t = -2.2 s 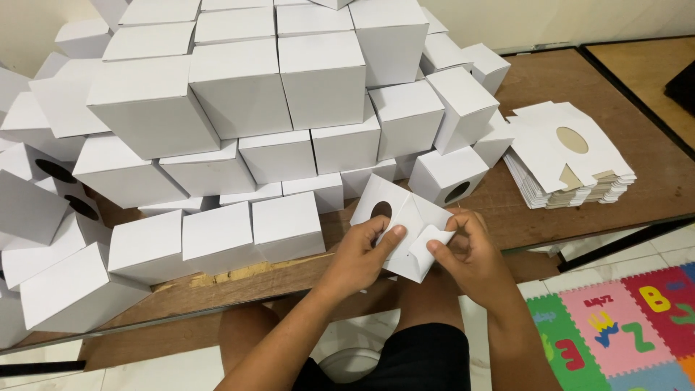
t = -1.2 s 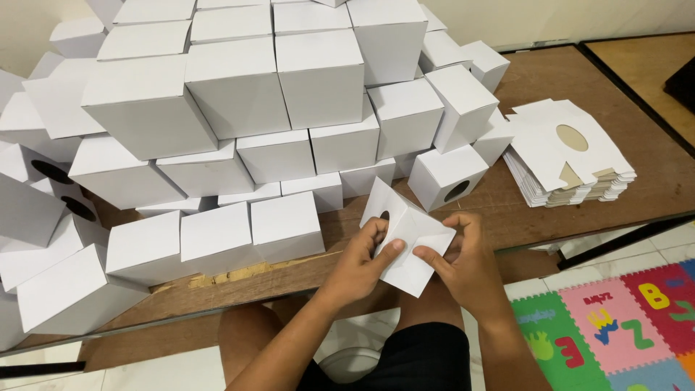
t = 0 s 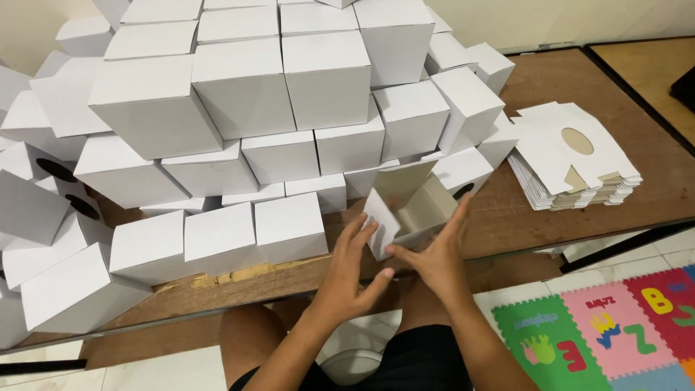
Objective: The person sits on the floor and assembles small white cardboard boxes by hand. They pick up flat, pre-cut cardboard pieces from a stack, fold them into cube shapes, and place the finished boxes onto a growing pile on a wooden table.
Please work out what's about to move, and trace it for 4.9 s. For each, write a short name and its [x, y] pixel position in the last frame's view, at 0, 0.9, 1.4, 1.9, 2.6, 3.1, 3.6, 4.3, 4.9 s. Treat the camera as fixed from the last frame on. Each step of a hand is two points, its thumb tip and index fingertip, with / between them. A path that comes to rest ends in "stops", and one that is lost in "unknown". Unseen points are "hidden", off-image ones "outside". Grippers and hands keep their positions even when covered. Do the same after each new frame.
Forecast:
white cardboard box with oval window: [410, 212] [393, 212] [390, 214] [397, 217] [398, 218] [397, 218] [397, 221] [424, 234] [535, 46]
left hand: [391, 271]/[377, 224] [366, 218]/[367, 202] [373, 214]/[357, 202] [380, 222]/[371, 200] [378, 218]/[368, 200] [372, 215]/[366, 197] [370, 212]/[377, 203] [394, 218]/[404, 203] [420, 234]/[416, 220]
right hand: [383, 247]/[474, 190] [443, 214]/[440, 201] [405, 209]/[403, 199] [395, 224]/[382, 204] [409, 234]/[388, 211] [404, 238]/[386, 220] [396, 238]/[387, 213] [422, 272]/[469, 219] [551, 67]/[638, 39]

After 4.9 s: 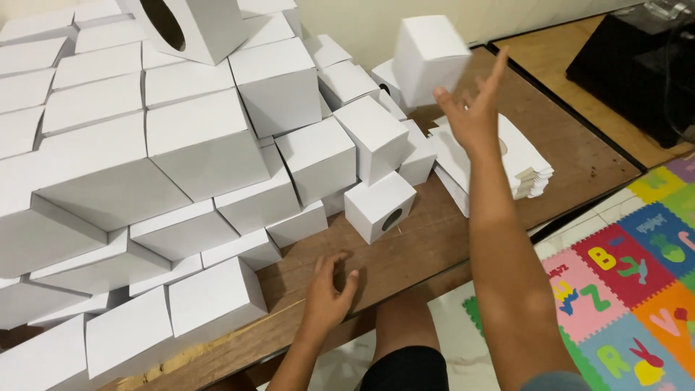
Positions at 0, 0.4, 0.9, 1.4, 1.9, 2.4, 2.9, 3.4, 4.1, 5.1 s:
white cardboard box with oval window: [430, 60] [379, 62] stops
white cardboard box with oval window: [508, 152] [508, 152] [489, 144] [508, 136] [414, 213] [517, 202] [522, 212] [489, 248] [308, 318] [319, 316]
stack of flat white box blanks: [510, 166] [510, 166] [510, 166] [510, 166] [510, 166] [472, 142] [472, 151] [495, 181] stops
left hand: [355, 272]/[351, 255] [357, 267]/[359, 257] [469, 210]/[470, 208] [470, 186]/[445, 172] [405, 257]/[398, 240] [493, 189]/[470, 198] [497, 202]/[476, 207] [461, 247]/[466, 256] [297, 386]/[287, 337] [275, 349]/[286, 321]
right hand: [440, 86]/[509, 51] [458, 182]/[483, 159] [494, 179]/[489, 170] [557, 172]/[560, 159] [474, 260]/[474, 233] [579, 170]/[584, 174] [554, 188]/[560, 192] [577, 198]/[573, 200] [313, 369]/[323, 314] [353, 350]/[354, 296]

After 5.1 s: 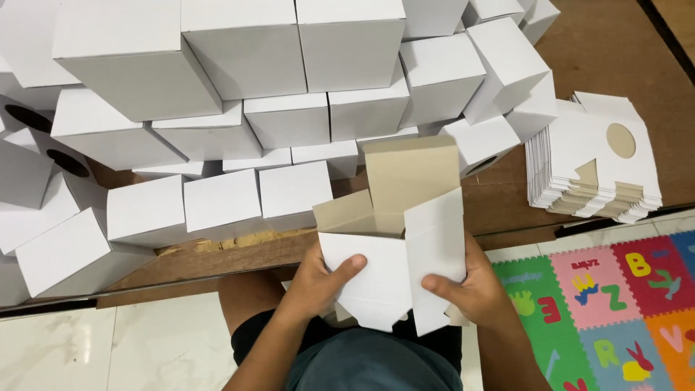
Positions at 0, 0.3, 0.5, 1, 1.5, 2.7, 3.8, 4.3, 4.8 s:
white cardboard box with oval window: [400, 241] [397, 229] [426, 225] [434, 222] [429, 224] [416, 237] [432, 234] [424, 213] [428, 202]
left hand: [361, 258]/[365, 237] [352, 230]/[364, 215] [359, 254]/[331, 193] [425, 294]/[438, 229] [405, 290]/[420, 181] [417, 221]/[424, 199] [413, 218]/[420, 220] [417, 217]/[421, 218] [410, 192]/[399, 202]
right hand: [425, 279]/[431, 233] [440, 245]/[442, 228] [476, 241]/[471, 209] [514, 216]/[456, 185] [455, 230]/[449, 169] [415, 233]/[439, 170] [474, 200]/[456, 141] [445, 227]/[449, 167] [444, 265]/[460, 254]

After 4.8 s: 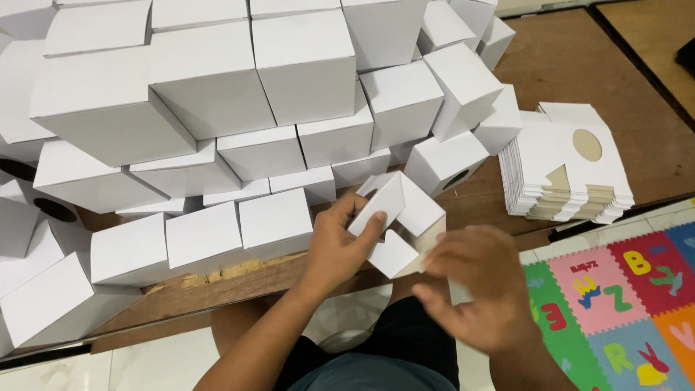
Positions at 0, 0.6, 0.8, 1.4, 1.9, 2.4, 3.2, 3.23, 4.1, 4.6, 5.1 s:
white cardboard box with oval window: [399, 223] [399, 220] [396, 230] [380, 230] [387, 239] [402, 239] [388, 208] [389, 207] [384, 216] stops
left hand: [380, 214]/[371, 225] [370, 216]/[367, 234] [366, 230]/[375, 233] [365, 238]/[372, 256] [385, 258]/[385, 258] [367, 273]/[369, 251] [374, 233]/[376, 216] [374, 234]/[376, 218] [370, 233]/[354, 212] [367, 220]/[356, 204] [353, 214]/[354, 205]
right hand: [414, 284]/[428, 272] [413, 277]/[431, 233] [442, 252]/[437, 200] [405, 249]/[411, 237] [419, 252]/[426, 210] [408, 258]/[453, 199] [449, 220]/[446, 199] [452, 211]/[451, 188] [396, 249]/[394, 218] [401, 236]/[381, 221] [392, 260]/[414, 197]

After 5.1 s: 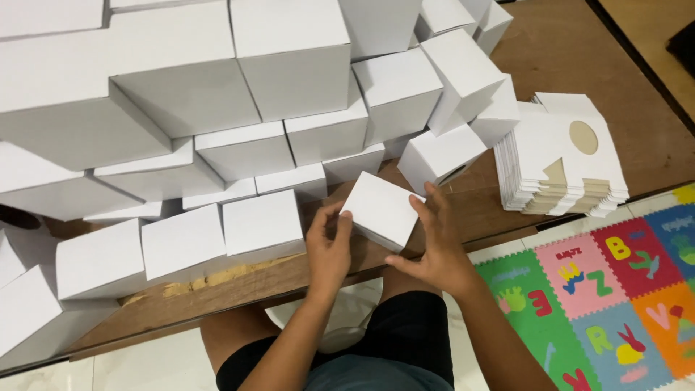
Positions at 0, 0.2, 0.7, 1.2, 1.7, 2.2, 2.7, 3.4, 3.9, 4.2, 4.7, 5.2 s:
white cardboard box with oval window: [380, 211] [399, 217] [592, 100] [529, 61] stops
white cardboard box with oval window: [568, 142] [568, 142] [568, 142] [568, 142] [568, 142] [574, 155] [523, 201] [381, 240] [398, 241] [398, 233] [408, 226] [397, 230]
left hand: [346, 212]/[346, 203] [365, 217]/[364, 208] [475, 194]/[471, 184] [528, 183]/[526, 162] [507, 207]/[513, 181] [509, 223]/[502, 204] [442, 202]/[484, 175] [369, 304]/[363, 235] [345, 254]/[342, 217] [334, 247]/[351, 224] [338, 219]/[348, 219] [419, 315]/[409, 257]
right hand: [387, 259]/[410, 194] [400, 260]/[446, 207] [557, 125]/[657, 100] [548, 87]/[579, 69] [511, 187]/[545, 166] [548, 190]/[553, 189] [518, 281]/[512, 271] [364, 300]/[406, 227] [415, 270]/[437, 219] [415, 246]/[449, 206] [468, 320]/[452, 236] [416, 296]/[416, 222]

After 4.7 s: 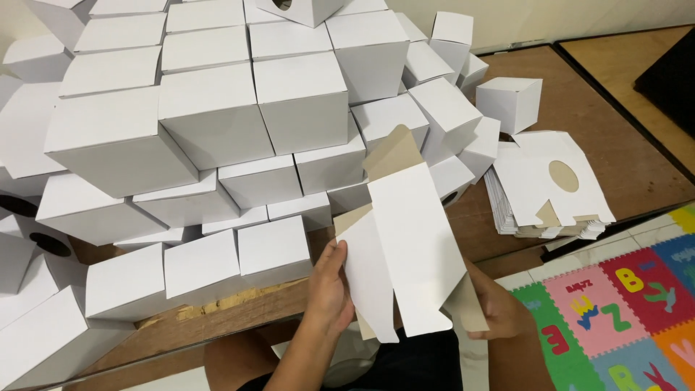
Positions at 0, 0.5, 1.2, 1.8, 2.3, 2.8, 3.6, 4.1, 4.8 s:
white cardboard box with oval window: [407, 244] [402, 242] [419, 275] [423, 267] [412, 260] [413, 253] [423, 250] [422, 240] [409, 240]
left hand: [343, 241]/[352, 241] [419, 322]/[406, 266] [371, 288]/[389, 254] [391, 252]/[393, 254] [403, 311]/[390, 253] [400, 260]/[393, 253] [402, 242]/[398, 242] [391, 241]/[382, 257] [375, 235]/[378, 252]
right hand: [468, 333]/[448, 255] [416, 307]/[413, 239] [404, 292]/[420, 277] [451, 277]/[433, 229] [417, 282]/[414, 229] [419, 265]/[413, 224] [451, 254]/[458, 213] [412, 266]/[428, 248] [480, 257]/[457, 215]

